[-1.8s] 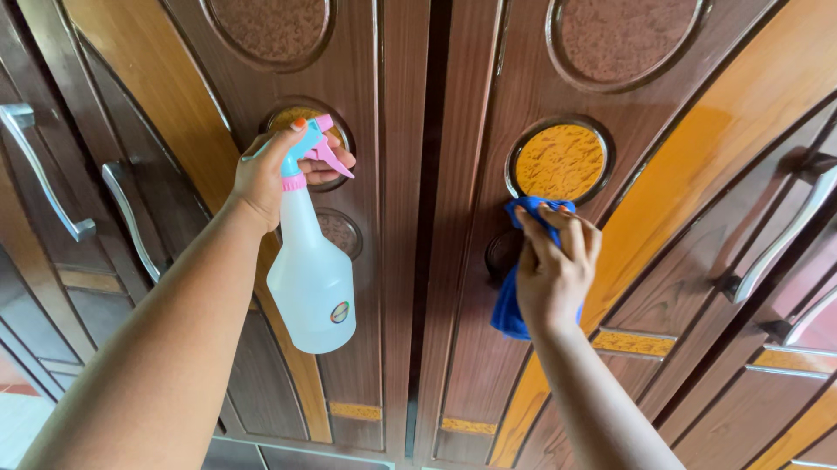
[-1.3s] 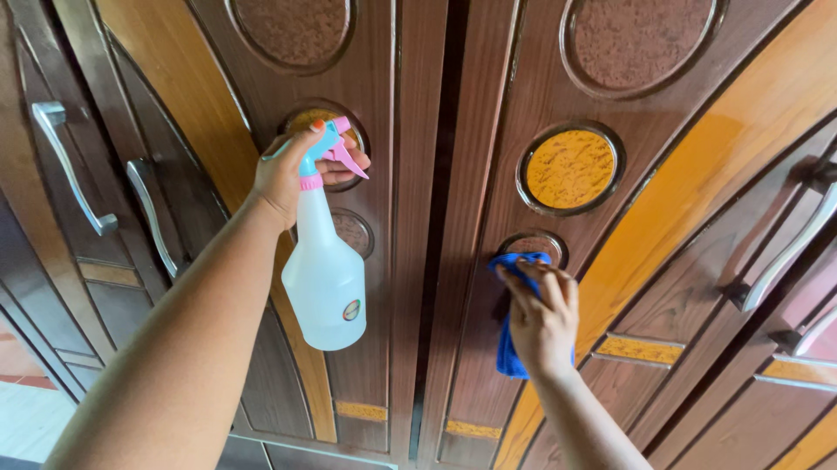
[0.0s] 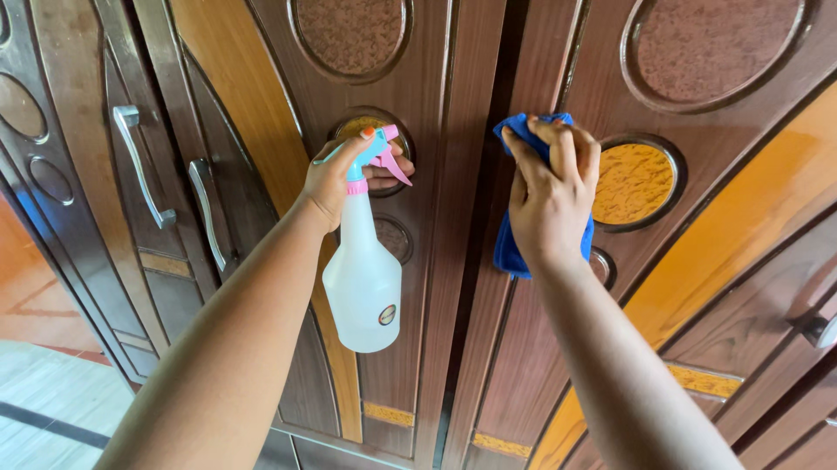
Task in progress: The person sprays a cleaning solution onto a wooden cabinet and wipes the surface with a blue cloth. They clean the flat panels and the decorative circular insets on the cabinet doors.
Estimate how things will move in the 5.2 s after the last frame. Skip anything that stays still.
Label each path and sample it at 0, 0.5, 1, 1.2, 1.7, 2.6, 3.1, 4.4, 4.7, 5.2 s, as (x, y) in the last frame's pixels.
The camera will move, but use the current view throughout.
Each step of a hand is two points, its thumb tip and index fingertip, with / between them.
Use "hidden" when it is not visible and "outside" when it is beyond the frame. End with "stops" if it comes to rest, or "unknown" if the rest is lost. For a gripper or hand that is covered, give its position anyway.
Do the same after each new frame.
white spray bottle with pink trigger: (362, 265) (361, 265) (360, 266) (361, 267) (368, 269) (372, 267) (371, 271) (379, 272) stops
blue cloth: (530, 196) (498, 298) (498, 340) (517, 296) (535, 349) (562, 317) (588, 322) (647, 376) (734, 357) (678, 389)
right hand: (523, 163)/(508, 126) (491, 274)/(476, 250) (501, 308)/(491, 287) (523, 273)/(517, 249) (538, 329)/(525, 305) (565, 298)/(550, 267) (594, 293)/(589, 271) (665, 341)/(670, 324) (773, 323)/(774, 300) (704, 361)/(702, 342)

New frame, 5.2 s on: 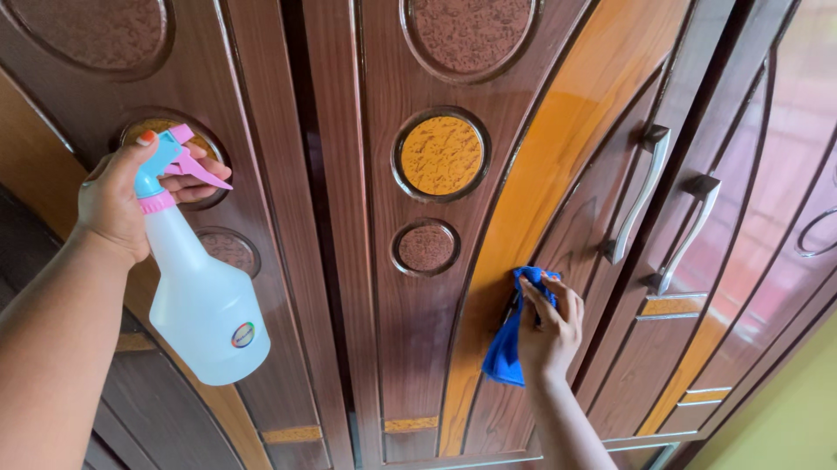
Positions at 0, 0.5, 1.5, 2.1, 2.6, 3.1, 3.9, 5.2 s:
white spray bottle with pink trigger: (197, 283) (201, 286) (206, 287) (200, 288) (204, 288) (201, 285) (197, 286) (177, 294)
blue cloth: (515, 326) (592, 329) (562, 322) (557, 321) (519, 338) (451, 341) (434, 333) (385, 352)
left hand: (148, 133)/(193, 146) (151, 141)/(195, 153) (153, 138)/(195, 148) (146, 141)/(189, 152) (152, 139)/(198, 153) (149, 138)/(197, 153) (142, 141)/(194, 153) (129, 142)/(188, 157)
right hand: (532, 296)/(526, 280) (626, 284)/(633, 268) (576, 312)/(594, 273) (567, 316)/(559, 281) (531, 315)/(543, 290) (455, 333)/(437, 305) (418, 334)/(395, 303) (362, 360)/(331, 335)

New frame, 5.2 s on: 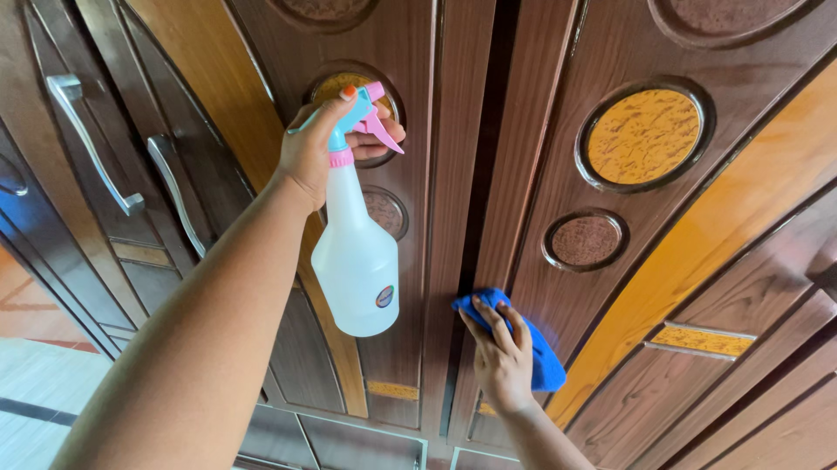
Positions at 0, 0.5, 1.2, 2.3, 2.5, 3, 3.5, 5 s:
blue cloth: (515, 336) (517, 309) (532, 330) (586, 320) (586, 329) (624, 326) (608, 341) (642, 369)
right hand: (487, 338)/(463, 307) (496, 303)/(475, 271) (527, 321)/(507, 291) (598, 313)/(590, 272) (593, 329)/(581, 286) (634, 300)/(649, 281) (605, 338)/(608, 303) (653, 364)/(644, 324)

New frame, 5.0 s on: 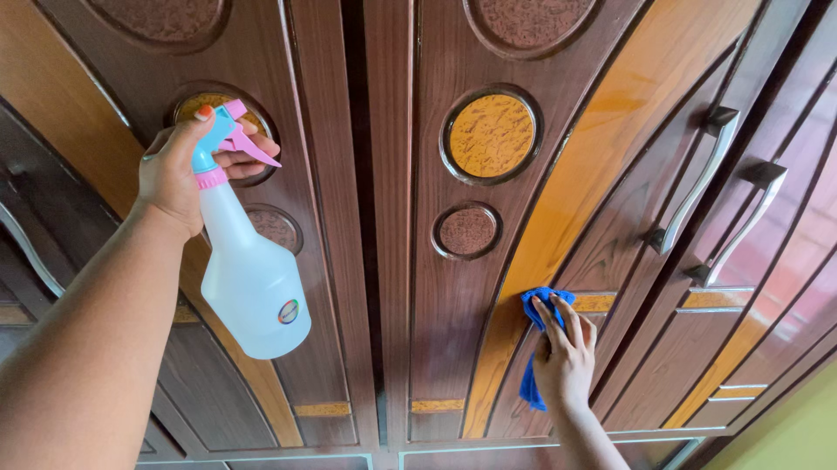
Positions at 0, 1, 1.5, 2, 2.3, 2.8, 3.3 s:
blue cloth: (540, 342) (587, 354) (590, 371) (543, 369) (629, 354) (623, 340) (617, 413)
right hand: (549, 336)/(536, 301) (592, 337)/(581, 304) (600, 358)/(596, 323) (552, 357)/(535, 323) (643, 331)/(631, 302) (639, 329)/(637, 297) (622, 381)/(611, 349)

